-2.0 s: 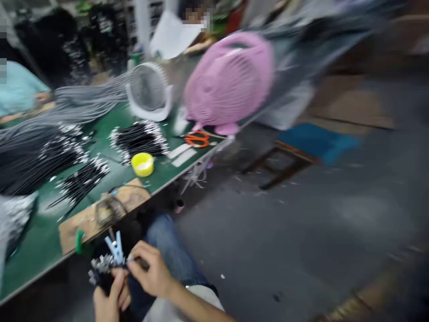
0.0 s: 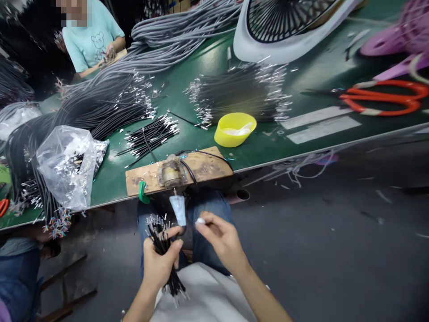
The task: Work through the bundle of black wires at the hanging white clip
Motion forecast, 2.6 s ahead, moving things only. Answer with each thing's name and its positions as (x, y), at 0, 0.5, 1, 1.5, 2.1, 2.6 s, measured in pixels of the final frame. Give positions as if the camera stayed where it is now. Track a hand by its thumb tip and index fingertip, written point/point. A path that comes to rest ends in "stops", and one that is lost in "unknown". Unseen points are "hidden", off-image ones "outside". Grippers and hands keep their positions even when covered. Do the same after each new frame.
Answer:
bundle of black wires: (164, 250) (172, 257) (174, 260) (170, 258) (169, 258) (164, 250)
left hand: (180, 239)/(182, 231) (181, 240)/(179, 246) (177, 235)/(178, 253) (183, 241)/(181, 259) (186, 244)/(179, 255) (187, 244)/(189, 248)
right hand: (194, 223)/(199, 229) (186, 231)/(192, 248) (187, 230)/(180, 236) (187, 222)/(194, 242) (186, 236)/(186, 246) (185, 237)/(185, 241)

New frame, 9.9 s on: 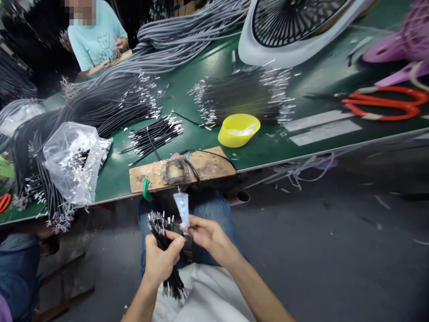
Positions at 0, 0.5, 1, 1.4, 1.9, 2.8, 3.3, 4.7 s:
bundle of black wires: (166, 250) (170, 253) (159, 245) (163, 235) (166, 247) (172, 257) (169, 254) (164, 249)
left hand: (181, 235)/(183, 245) (186, 240)/(189, 250) (183, 239)/(184, 244) (184, 227)/(187, 231) (179, 233)/(181, 222) (180, 235)/(186, 247) (190, 241)/(190, 252) (188, 240)/(186, 245)
right hand: (187, 227)/(184, 229) (193, 236)/(190, 242) (185, 198)/(181, 208) (186, 193)/(172, 204) (194, 224)/(198, 232) (187, 223)/(182, 228) (183, 227)/(186, 235) (192, 214)/(194, 219)

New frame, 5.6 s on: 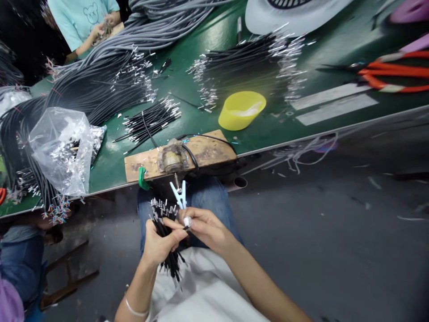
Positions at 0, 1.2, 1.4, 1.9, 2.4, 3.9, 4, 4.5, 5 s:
bundle of black wires: (167, 238) (162, 233) (168, 237) (171, 243) (173, 242) (166, 246) (165, 246) (167, 250) (160, 231)
left hand: (184, 226)/(185, 233) (180, 222)/(183, 221) (183, 223)/(186, 226) (181, 223)/(184, 229) (184, 223)/(186, 231) (183, 235)/(187, 238) (182, 233)/(186, 237) (184, 233)/(188, 242) (184, 228)/(184, 230)
right hand: (188, 220)/(187, 229) (194, 203)/(191, 206) (179, 225)/(181, 229) (185, 212)/(185, 223) (185, 214)/(187, 224) (187, 219)/(190, 231) (187, 221)/(189, 230) (184, 225)/(186, 234) (186, 189)/(182, 202)

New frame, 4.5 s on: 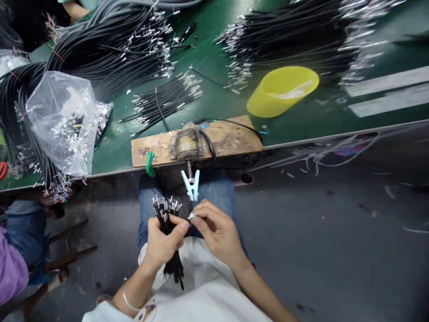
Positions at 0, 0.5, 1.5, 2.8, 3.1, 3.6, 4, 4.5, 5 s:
bundle of black wires: (169, 238) (164, 219) (167, 222) (166, 213) (166, 220) (169, 233) (173, 240) (176, 236) (173, 235)
left hand: (188, 223)/(191, 232) (190, 219)/(189, 221) (187, 215)/(186, 221) (187, 203)/(192, 203) (186, 213)/(190, 210) (183, 234)/(198, 240) (184, 246)/(201, 251) (192, 234)/(196, 241) (191, 223)/(190, 227)
right hand: (191, 215)/(191, 225) (199, 178)/(191, 192) (197, 208)/(191, 207) (196, 171)/(180, 180) (203, 189)/(192, 192) (202, 206)/(196, 211) (198, 221)/(203, 231) (189, 222)/(191, 231) (194, 211)/(193, 222)

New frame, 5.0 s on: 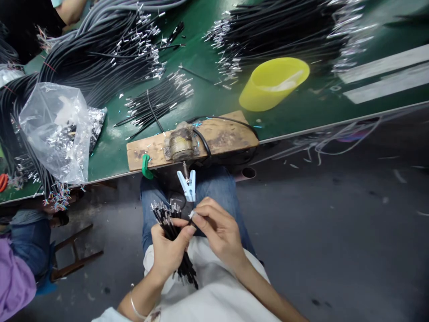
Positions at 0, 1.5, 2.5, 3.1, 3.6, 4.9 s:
bundle of black wires: (174, 239) (164, 224) (175, 233) (170, 234) (173, 232) (169, 233)
left hand: (192, 225)/(191, 229) (188, 217)/(185, 218) (193, 218)/(193, 227) (186, 220)/(188, 226) (191, 222)/(194, 228) (184, 216)/(186, 226)
right hand: (193, 213)/(192, 224) (194, 171)/(181, 182) (183, 218)/(183, 218) (189, 208)/(183, 216) (196, 204)/(192, 213) (192, 207)/(191, 215)

